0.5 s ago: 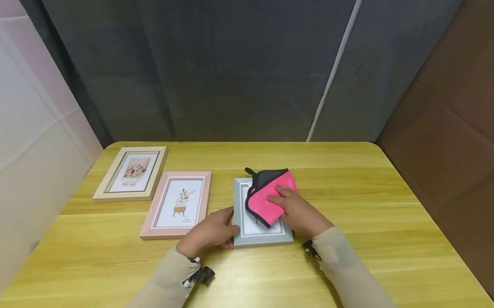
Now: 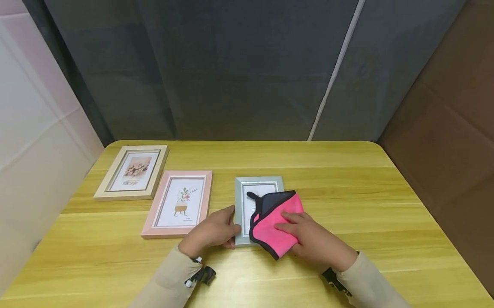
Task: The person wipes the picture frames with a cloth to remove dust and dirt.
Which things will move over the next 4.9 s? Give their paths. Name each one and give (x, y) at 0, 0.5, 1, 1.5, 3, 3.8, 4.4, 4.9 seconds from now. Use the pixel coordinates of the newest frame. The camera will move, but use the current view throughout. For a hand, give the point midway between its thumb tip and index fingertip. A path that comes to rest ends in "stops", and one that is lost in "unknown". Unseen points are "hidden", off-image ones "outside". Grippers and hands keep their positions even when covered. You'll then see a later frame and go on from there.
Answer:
pink and dark gray cloth: (276, 221) (270, 189) (273, 209) (272, 211) (271, 200) (274, 222) (269, 189) (272, 207)
right hand: (270, 230) (264, 199) (267, 219) (266, 220) (265, 210) (269, 231) (264, 200) (267, 217)

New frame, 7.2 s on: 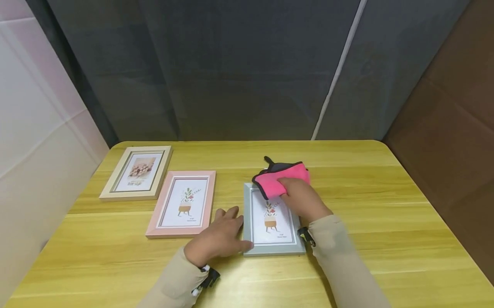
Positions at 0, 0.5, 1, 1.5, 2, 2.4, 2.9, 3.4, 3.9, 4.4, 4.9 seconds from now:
pink and dark gray cloth: (279, 179) (257, 186) (284, 181) (262, 186) (283, 181) (255, 189) (285, 182) (253, 190) (276, 185) (270, 184) (257, 189)
right hand: (265, 187) (249, 197) (271, 191) (256, 198) (271, 192) (247, 200) (274, 192) (245, 201) (270, 192) (257, 194) (249, 198)

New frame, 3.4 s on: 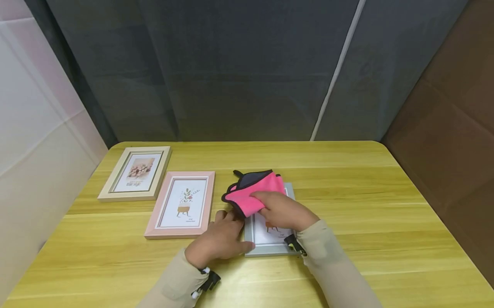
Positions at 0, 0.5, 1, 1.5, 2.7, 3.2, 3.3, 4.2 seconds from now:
pink and dark gray cloth: (252, 191) (276, 185) (269, 185) (256, 190) (254, 217) (252, 188) (253, 192) (253, 193)
light blue picture frame: (271, 221) (276, 218) (273, 220) (275, 219) (278, 205) (273, 216) stops
right hand: (244, 201) (269, 193) (256, 195) (248, 199) (247, 231) (243, 200) (243, 207) (244, 207)

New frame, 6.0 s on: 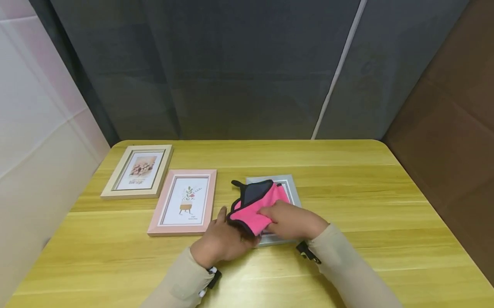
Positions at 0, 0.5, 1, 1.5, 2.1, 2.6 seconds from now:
pink and dark gray cloth: (256, 206) (258, 213) (255, 187) (258, 215) (270, 203) (262, 212)
light blue picture frame: (277, 202) (278, 201) (276, 213) (278, 201) (276, 212) (275, 198)
left hand: (245, 226) (245, 227) (244, 225) (246, 224) (242, 216) (237, 214)
right hand: (251, 224) (250, 226) (246, 200) (257, 232) (263, 205) (251, 226)

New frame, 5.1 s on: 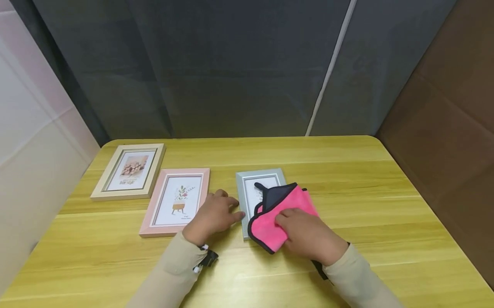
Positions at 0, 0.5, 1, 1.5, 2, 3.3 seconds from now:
pink and dark gray cloth: (279, 213) (263, 221) (278, 213) (277, 213) (264, 220) (274, 216)
right hand: (269, 231) (251, 235) (264, 231) (264, 229) (249, 234) (256, 232)

